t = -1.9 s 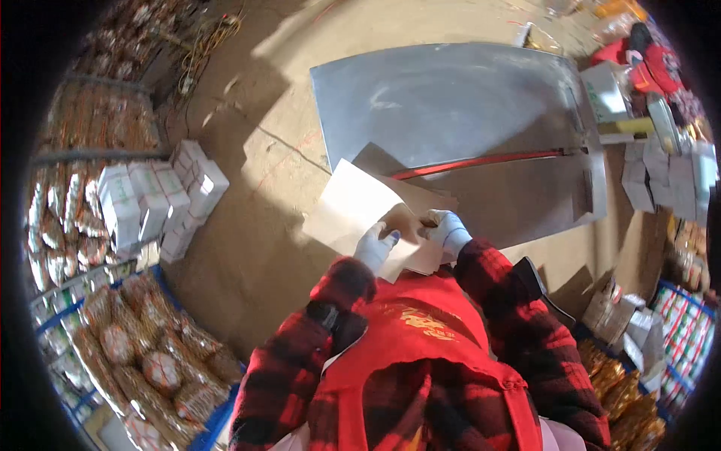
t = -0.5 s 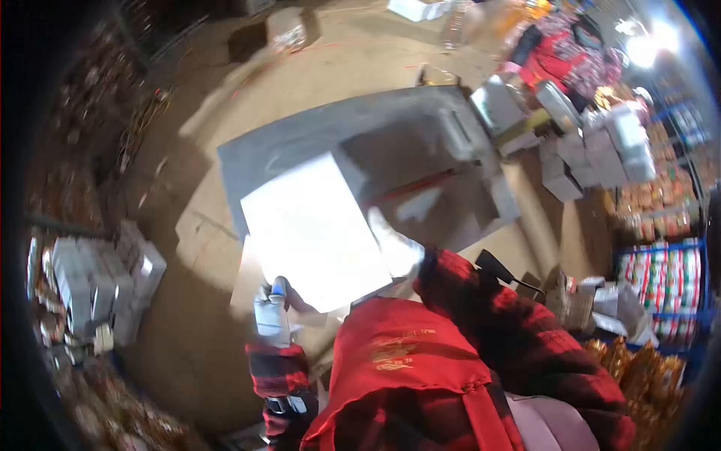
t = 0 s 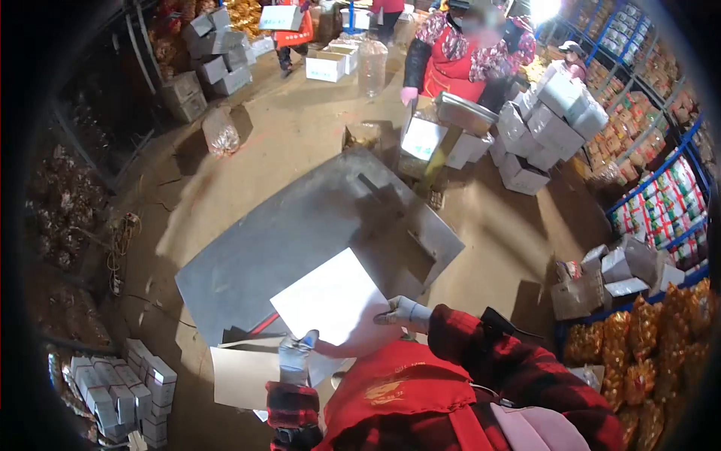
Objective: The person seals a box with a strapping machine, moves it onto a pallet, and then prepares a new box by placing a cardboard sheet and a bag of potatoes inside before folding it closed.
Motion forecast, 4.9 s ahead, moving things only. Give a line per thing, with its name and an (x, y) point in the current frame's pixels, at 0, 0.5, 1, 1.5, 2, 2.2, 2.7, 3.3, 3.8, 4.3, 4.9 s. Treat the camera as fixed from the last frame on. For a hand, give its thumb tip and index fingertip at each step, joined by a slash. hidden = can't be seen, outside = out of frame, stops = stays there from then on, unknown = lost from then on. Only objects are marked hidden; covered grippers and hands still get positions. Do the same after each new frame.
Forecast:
white and brown cardboard sheet: (336, 304) (392, 272) (389, 271) (389, 262) (415, 204) (414, 210) (423, 204) (396, 169) (334, 142) (215, 228) (249, 232)
white potato box with green lettering: (281, 18) (281, 18) (281, 18) (281, 18) (281, 18) (281, 18) (281, 18) (281, 18) (220, 242) (221, 251) (241, 247)
clear plastic bag of potatoes: hidden hidden hidden hidden hidden hidden hidden (207, 222) (207, 222) (168, 269) (184, 257)
left hand: (314, 331)/(312, 324) (382, 286)/(376, 280) (370, 285)/(369, 281) (341, 280)/(343, 273) (300, 262)/(286, 254) (335, 257)/(326, 245) (373, 272)/(367, 261) (117, 370)/(106, 374) (184, 286)/(186, 319) (210, 290)/(207, 302) (209, 287)/(200, 314)
right hand: (376, 320)/(378, 322) (433, 256)/(428, 258) (424, 247)/(418, 245) (421, 240)/(416, 235) (444, 195)/(440, 191) (442, 197)/(438, 194) (444, 193)/(441, 194) (421, 159)/(418, 158) (370, 100)/(360, 101) (193, 194)/(182, 186) (255, 185)/(253, 178)

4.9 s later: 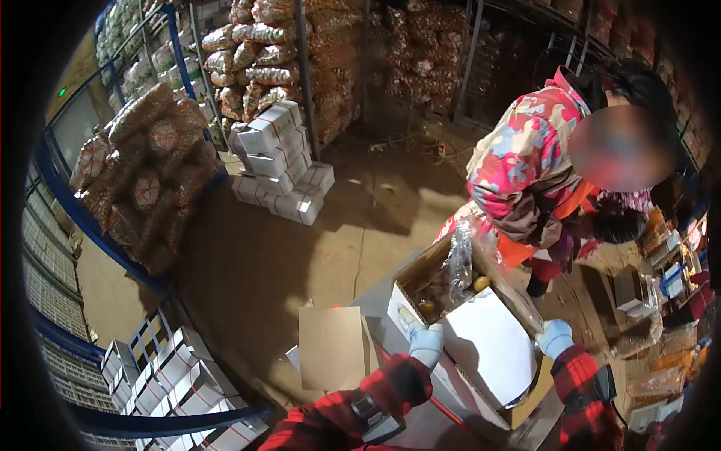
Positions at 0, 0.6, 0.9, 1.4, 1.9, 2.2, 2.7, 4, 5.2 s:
white and brown cardboard sheet: (491, 345) outside outside outside outside outside outside outside outside
white potato box with green lettering: (471, 329) (494, 433) outside outside outside outside outside outside outside
clear plastic bag of potatoes: (454, 276) (523, 395) (516, 424) (517, 423) (517, 423) (517, 423) (517, 423) outside outside
left hand: (436, 327)/(402, 311) (479, 399)/(478, 366) (482, 416)/(483, 390) (444, 355)/(444, 338) outside/(462, 445) unknown
right hand: (536, 338)/(542, 332) outside outside outside outside outside outside unknown

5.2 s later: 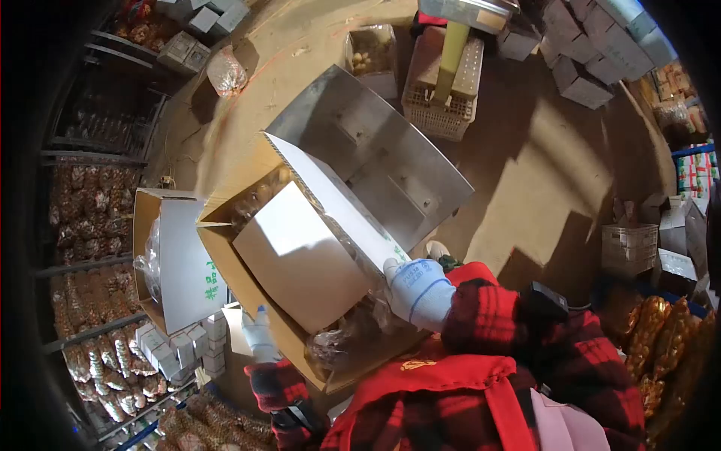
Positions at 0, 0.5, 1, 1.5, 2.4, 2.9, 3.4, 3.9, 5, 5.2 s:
white and brown cardboard sheet: (302, 257) (302, 257) (302, 257) (302, 257) (328, 268) (318, 271) hidden hidden hidden hidden
white potato box with green lettering: (310, 265) (321, 261) (324, 265) (342, 258) (339, 259) (328, 265) (327, 246) (316, 244) (322, 262) (306, 270)
left hand: (260, 304)/(250, 294) (291, 308)/(279, 297) (363, 363)/(354, 347) (344, 335)/(318, 319) (335, 224)/(307, 209) (214, 278)/(216, 267) (272, 215)/(245, 209) (324, 270)/(294, 250) (240, 204)/(247, 204) (215, 300)/(204, 309)
right hand: (396, 290)/(400, 279) (425, 277)/(424, 259) (296, 202)/(271, 161) (326, 211)/(299, 196) (329, 168)/(312, 146) (301, 190)/(284, 172) (299, 201)/(278, 180) (349, 270)/(321, 238) (308, 270)/(305, 229) (302, 272)/(302, 233)

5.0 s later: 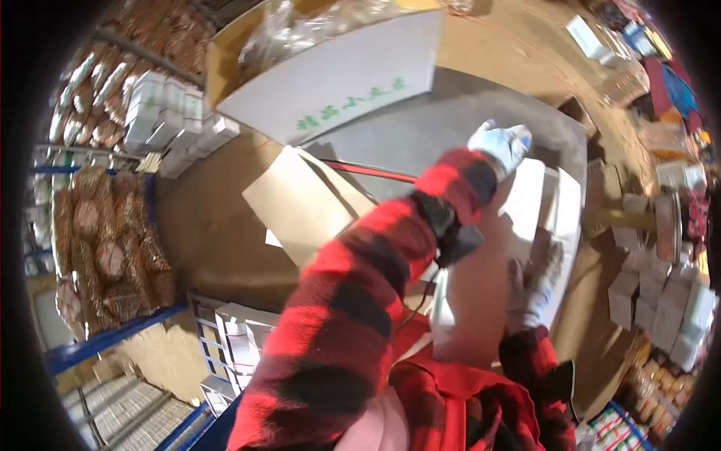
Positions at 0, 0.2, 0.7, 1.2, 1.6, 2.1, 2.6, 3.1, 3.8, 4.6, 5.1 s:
white potato box with green lettering: (513, 265) (493, 253) (487, 246) (498, 246) (488, 245) (478, 240) (504, 253) (545, 252) (547, 261) (555, 271) (558, 270)
white potato box with green lettering: (327, 68) (327, 68) (327, 68) (328, 68) (342, 65) stops
red plastic strap: (372, 171) (372, 171) (372, 171) (372, 171) (372, 171) (372, 171) (338, 107) (544, 216) (622, 182) (557, 257) (604, 238)
stack of brown cardboard sheets: (304, 205) (304, 205) (304, 205) (304, 205) (304, 205) (317, 214) (328, 216) stops
clear plastic bag of potatoes: (310, 28) (310, 28) (310, 28) (319, 51) (332, 24) stops
left hand: (518, 140)/(507, 140) (327, 143)/(297, 134) (268, 130)/(253, 118) (431, 64)/(419, 61) (292, 114)/(279, 101) (291, 178)/(264, 169) (267, 95)/(272, 70) (641, 239)/(645, 245) (581, 196)/(589, 154) (572, 191)/(577, 166) (570, 187)/(580, 175)
right hand: (511, 264)/(554, 244) (513, 264)/(551, 244) (515, 262)/(551, 243) (515, 264)/(554, 245) (514, 263)/(552, 244) (510, 257)/(548, 238) (514, 263)/(554, 242) (579, 234)/(581, 226) (589, 214)/(582, 219) (612, 296)/(612, 298) (585, 242)/(582, 242)

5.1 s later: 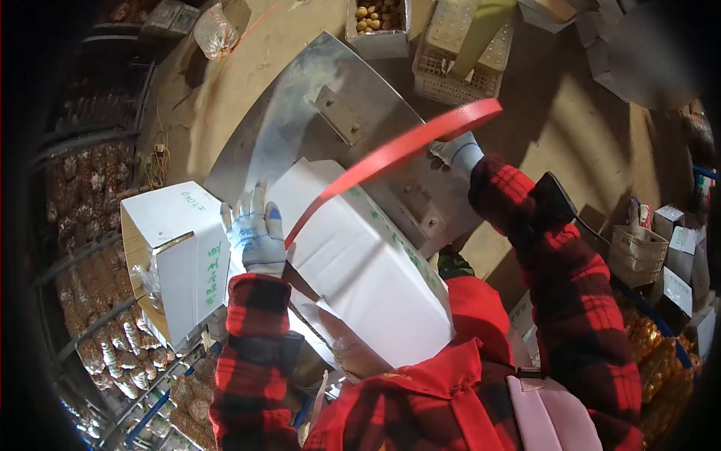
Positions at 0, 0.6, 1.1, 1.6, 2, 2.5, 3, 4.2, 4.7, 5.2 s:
white potato box with green lettering: (355, 271) (350, 265) (346, 261) (359, 279) (345, 296) (368, 274) (363, 278) (246, 210) (224, 246) (227, 239)
red plastic strap: (400, 147) (387, 101) (377, 175) (318, 217) (318, 217) (329, 199) (310, 213) (223, 130) (231, 126) (231, 126)
red plastic strap: hidden hidden hidden hidden hidden hidden hidden (255, 279) (255, 279) (239, 301)
left hand: (269, 206)/(264, 182) (270, 207)/(261, 182) (273, 196)/(273, 173) (271, 184)/(271, 167) (272, 292)/(253, 274) (241, 194)/(252, 189) (239, 228)/(239, 217) (240, 264)/(233, 252) (241, 292)/(228, 290) (192, 346)/(192, 345)
right hand: (426, 143)/(425, 146) (407, 143)/(407, 140) (380, 153)/(383, 144) (457, 284)/(458, 255) (435, 353)/(442, 318) (446, 337)/(443, 311) (449, 341)/(447, 310) (295, 207)/(308, 160) (249, 274)/(232, 237) (253, 268)/(235, 240)

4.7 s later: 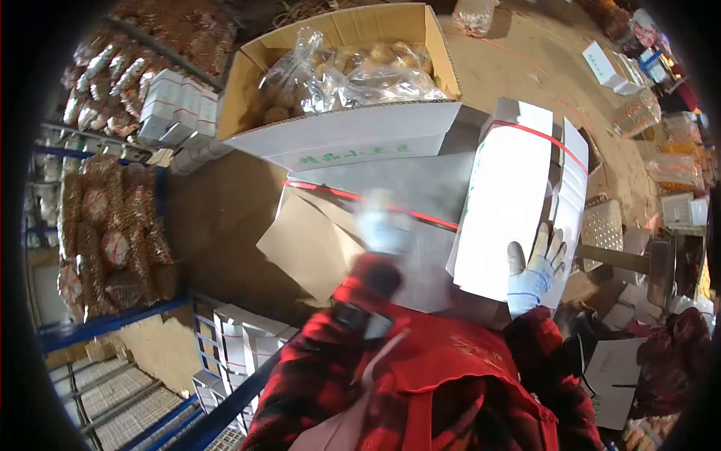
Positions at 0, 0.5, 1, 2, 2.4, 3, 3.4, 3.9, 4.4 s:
white potato box with green lettering: (520, 209) (518, 204) (575, 247) (577, 222) (581, 234) (579, 230) (562, 216) (554, 212) (531, 199)
red plastic strap: (366, 201) (350, 203) (548, 272) (495, 259) (520, 281) (518, 330) (534, 293) (486, 247) (486, 247)
left hand: (393, 211)/(382, 192) (250, 173)/(251, 171) (645, 308)/(651, 302) (567, 256)/(583, 228) (565, 254)/(584, 231) (562, 252)/(581, 230) (562, 251)/(572, 225) (571, 254)/(575, 227) (567, 256)/(572, 232)
right hand: (511, 247)/(546, 224) (513, 246)/(542, 225) (564, 274)/(565, 266) (568, 287)/(569, 277) (603, 345)/(601, 344) (575, 277)/(572, 277) (540, 262)/(539, 256) (545, 268)/(544, 259) (568, 161)/(570, 133)

